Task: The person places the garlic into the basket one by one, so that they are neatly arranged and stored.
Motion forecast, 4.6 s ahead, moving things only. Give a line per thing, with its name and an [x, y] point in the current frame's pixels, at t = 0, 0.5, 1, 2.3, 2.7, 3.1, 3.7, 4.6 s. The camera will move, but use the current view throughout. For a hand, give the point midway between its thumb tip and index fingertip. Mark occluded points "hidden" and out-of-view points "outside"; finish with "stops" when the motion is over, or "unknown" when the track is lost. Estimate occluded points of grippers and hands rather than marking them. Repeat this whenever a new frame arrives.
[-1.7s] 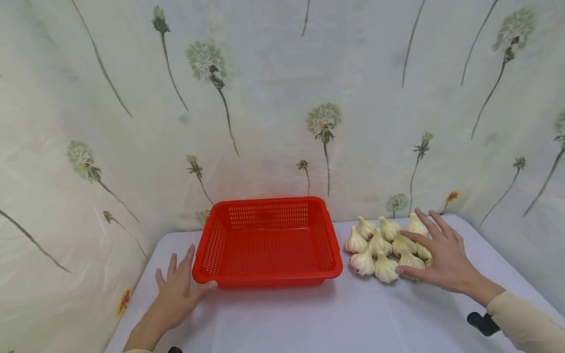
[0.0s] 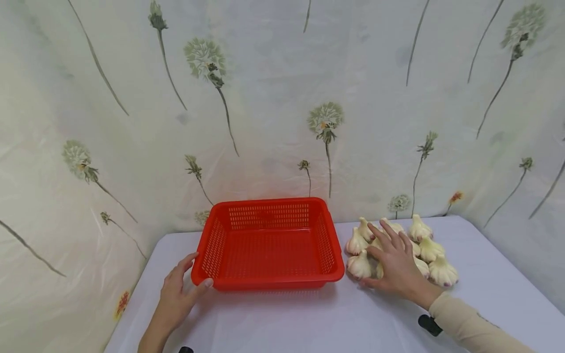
white garlic bulb: [359, 266] [360, 263] [365, 246] [318, 210] [296, 203] [280, 203] [258, 214] [241, 223]
right hand: [371, 267] [373, 266] [378, 247] [328, 212] [308, 205] [290, 204] [269, 210] [253, 225]

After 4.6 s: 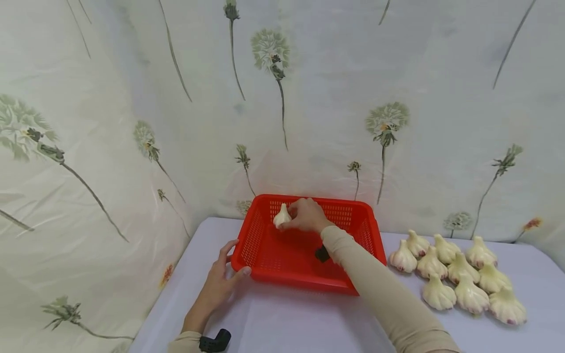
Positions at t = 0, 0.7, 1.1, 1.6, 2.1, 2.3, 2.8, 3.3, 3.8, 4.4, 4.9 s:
right hand: [293, 222] [287, 224] [286, 223] [287, 221] [288, 222] [288, 222] [288, 222] [289, 224] [298, 215] [350, 202] [401, 228]

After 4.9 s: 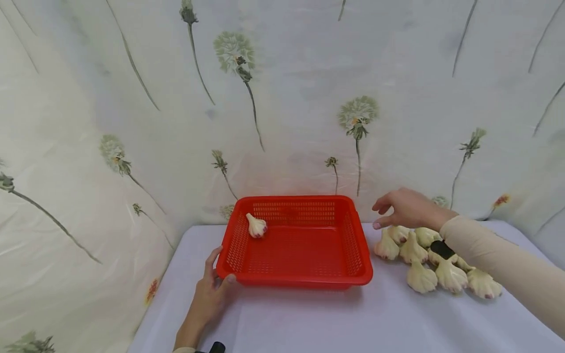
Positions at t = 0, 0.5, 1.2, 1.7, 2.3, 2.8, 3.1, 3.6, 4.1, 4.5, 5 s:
white garlic bulb: [422, 278] [422, 278] [420, 278] [421, 279] [420, 279] [417, 267] [415, 263] [407, 245] [364, 220] [329, 208] [309, 198]
left hand: [242, 259] [242, 259] [242, 259] [242, 259] [242, 259] [219, 253] [211, 259] [213, 264] [222, 267] [226, 268] [232, 272]
right hand: [380, 219] [413, 250] [426, 275] [428, 282] [428, 281] [427, 271] [424, 267] [421, 254] [377, 229] [342, 215] [318, 205]

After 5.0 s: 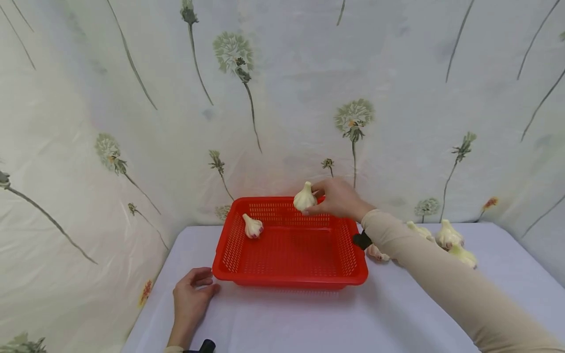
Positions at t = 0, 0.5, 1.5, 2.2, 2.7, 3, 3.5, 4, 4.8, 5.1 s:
white garlic bulb: [305, 199] [288, 212] [282, 223] [278, 225] [276, 227] stops
left hand: [228, 272] [227, 271] [242, 270] [238, 271] [237, 270] [233, 267] [229, 251] [238, 254] stops
right hand: [314, 206] [300, 215] [293, 224] [290, 226] [287, 228] stops

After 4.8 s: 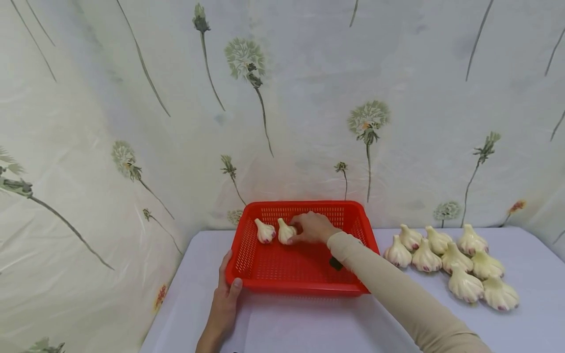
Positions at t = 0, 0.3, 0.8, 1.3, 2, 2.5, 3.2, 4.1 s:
right hand: [298, 231] [298, 233] [308, 226] [363, 214] [443, 243] [457, 268] [467, 284] [467, 287]

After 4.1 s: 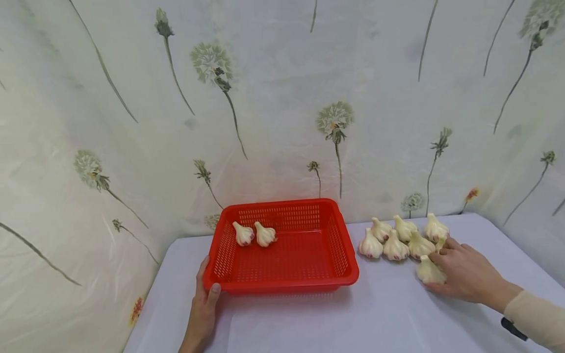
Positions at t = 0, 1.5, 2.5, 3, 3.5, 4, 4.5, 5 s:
white garlic bulb: [431, 272] [363, 213] [313, 204] [297, 204] [286, 216] [287, 225] [288, 228] [287, 230]
right hand: [433, 272] [370, 217] [322, 206] [308, 206] [297, 217] [299, 227] stops

